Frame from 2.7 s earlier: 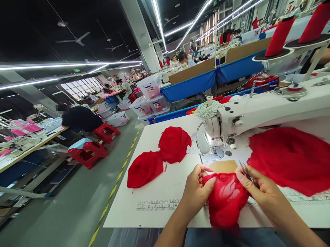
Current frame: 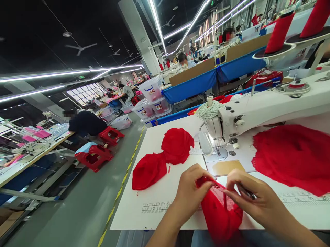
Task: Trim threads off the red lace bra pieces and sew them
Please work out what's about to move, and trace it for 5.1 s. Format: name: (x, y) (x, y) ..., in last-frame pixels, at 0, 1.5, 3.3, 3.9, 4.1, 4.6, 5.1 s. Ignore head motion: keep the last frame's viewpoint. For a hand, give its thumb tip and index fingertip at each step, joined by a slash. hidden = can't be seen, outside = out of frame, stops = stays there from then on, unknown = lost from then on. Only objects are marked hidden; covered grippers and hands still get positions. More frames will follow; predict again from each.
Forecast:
red lace bra piece: (222, 211) (221, 206) (223, 207) (223, 214) (222, 205) (223, 203) (224, 211)
thread snips: (245, 191) (240, 186) (228, 180) (220, 184) (225, 176) (247, 173) (256, 184)
left hand: (212, 181)/(215, 184) (215, 180)/(219, 186) (206, 173)/(210, 180) (213, 174)/(216, 180) (198, 168)/(201, 171) (192, 179)/(196, 175) unknown
right hand: (224, 188)/(230, 196) (225, 181)/(225, 186) (232, 184)/(230, 187) (221, 185)/(224, 194) (232, 181)/(228, 182) (238, 169)/(233, 172) (252, 190)/(243, 180)

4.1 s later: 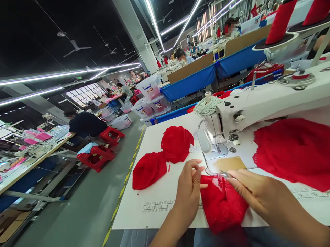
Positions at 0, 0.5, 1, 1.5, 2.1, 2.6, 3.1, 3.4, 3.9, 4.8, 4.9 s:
red lace bra piece: (223, 203) (223, 202) (224, 210) (226, 221) (228, 201) (227, 199) (228, 197) (228, 197) (227, 197) (236, 204) (237, 205)
thread snips: (226, 175) (248, 170) (256, 181) (267, 176) stops
left hand: (197, 167)/(201, 170) (192, 178)/(196, 174) unknown
right hand: (233, 179)/(228, 180) (239, 166)/(234, 169) (253, 187)/(244, 177) (234, 188)/(228, 194) (226, 177)/(230, 184) (225, 176)/(228, 182) (226, 175)/(228, 182) (226, 174)/(229, 183) (226, 171)/(228, 178) (228, 175)/(232, 182) (229, 176)/(233, 182)

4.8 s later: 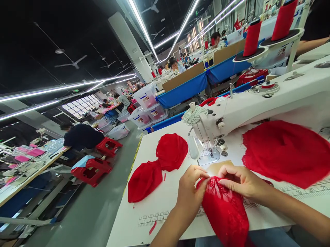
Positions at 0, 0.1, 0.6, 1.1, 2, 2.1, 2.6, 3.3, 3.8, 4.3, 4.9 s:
red lace bra piece: (226, 209) (226, 210) (225, 220) (225, 219) (221, 219) (220, 219) (222, 220) (227, 226) (227, 225) stops
left hand: (208, 178)/(211, 183) (206, 179)/(211, 182) (207, 181)/(210, 186) (218, 191)/(212, 189) (211, 186)/(208, 190) (208, 184)/(206, 189) (211, 187)/(208, 193) (226, 204)/(217, 202) (220, 197)/(217, 196) (216, 192)/(214, 195) (217, 196)/(213, 196)
right hand: (217, 180)/(222, 186) (217, 181)/(223, 187) (212, 188)/(215, 192) (215, 184)/(217, 191) (216, 190)/(221, 195) (218, 187)/(225, 195) (226, 188)/(218, 190) (222, 199)/(214, 192) (222, 191)/(215, 180) (222, 187)/(215, 178) (223, 191)/(212, 181)

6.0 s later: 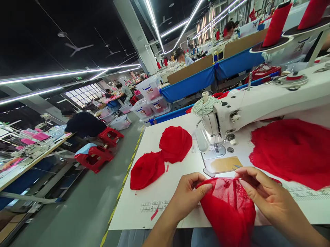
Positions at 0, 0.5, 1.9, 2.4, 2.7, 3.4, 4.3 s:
red lace bra piece: (228, 209) (215, 205) (219, 205) (220, 206) (220, 206) (220, 206) (221, 211)
thread snips: (258, 176) (248, 173) (231, 191) (231, 188) (231, 188) (232, 190) (236, 188)
left hand: (217, 184)/(209, 189) (214, 180)/(211, 181) (222, 177)/(219, 178) (223, 179)/(219, 181) (224, 178)/(219, 182) (224, 181)/(218, 185) (226, 190)/(225, 194)
right hand: (243, 180)/(237, 174) (259, 181)/(253, 177) (227, 192)/(234, 212) (228, 194)/(233, 207) (229, 193)/(233, 207) (227, 194)/(237, 211) (233, 188)/(230, 201)

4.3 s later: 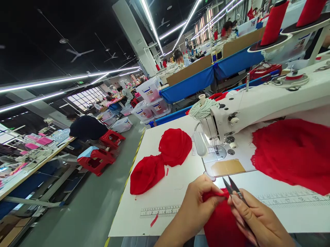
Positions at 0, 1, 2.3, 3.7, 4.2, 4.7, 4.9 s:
thread snips: (237, 194) (239, 198) (237, 196) (242, 196) (254, 187) (236, 201) (235, 201)
left hand: (226, 196)/(225, 201) (222, 185)/(222, 187) (224, 187)/(222, 190) (229, 190)/(223, 195) (227, 191)/(219, 197) (224, 192)/(224, 197) (223, 193)/(224, 198)
right hand: (233, 194)/(231, 207) (238, 199)/(226, 189) (237, 197)/(227, 193) (240, 192)/(239, 200) (252, 186)/(248, 187) (235, 200)/(227, 203) (236, 200)/(229, 207)

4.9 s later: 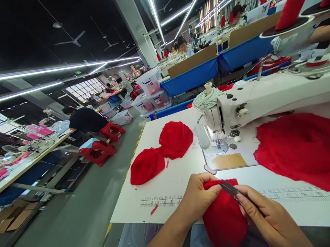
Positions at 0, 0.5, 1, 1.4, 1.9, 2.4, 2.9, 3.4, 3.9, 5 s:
thread snips: (237, 194) (237, 194) (236, 195) (240, 195) (236, 195) (250, 185) (248, 179) (246, 177) (243, 177) (237, 188)
left hand: (224, 187)/(224, 191) (224, 189)/(224, 191) (227, 190)/(222, 193) (230, 187)/(220, 191) (227, 190)/(223, 192) (228, 183)/(223, 186) (227, 181)/(226, 182) (233, 184)/(227, 187) (225, 178)/(224, 179) (224, 178)/(224, 178)
right hand: (238, 194)/(229, 200) (239, 194)/(233, 203) (237, 193)/(232, 198) (243, 195)/(232, 194) (237, 197)/(227, 199) (240, 178)/(239, 176) (230, 175)/(229, 175) (234, 171)/(236, 177) (236, 178)/(229, 170) (236, 191)/(224, 176)

